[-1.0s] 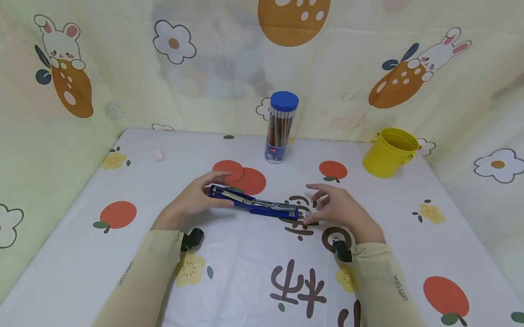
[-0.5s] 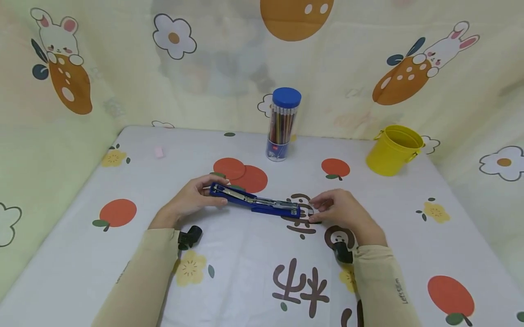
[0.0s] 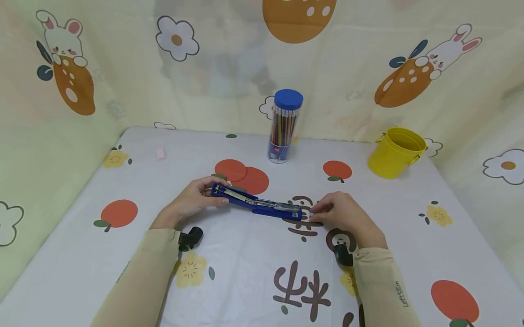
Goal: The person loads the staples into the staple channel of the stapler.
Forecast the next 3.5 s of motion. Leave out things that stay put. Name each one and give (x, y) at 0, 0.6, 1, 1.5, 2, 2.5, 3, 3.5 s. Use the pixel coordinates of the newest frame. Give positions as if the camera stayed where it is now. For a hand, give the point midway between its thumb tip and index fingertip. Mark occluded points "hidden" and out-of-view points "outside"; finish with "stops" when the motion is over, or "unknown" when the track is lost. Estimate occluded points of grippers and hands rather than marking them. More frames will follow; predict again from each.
small silver strip of staples: (308, 213) (305, 208) (291, 203) (285, 204) stops
right hand: (317, 214) (316, 207) (302, 205) (297, 206) stops

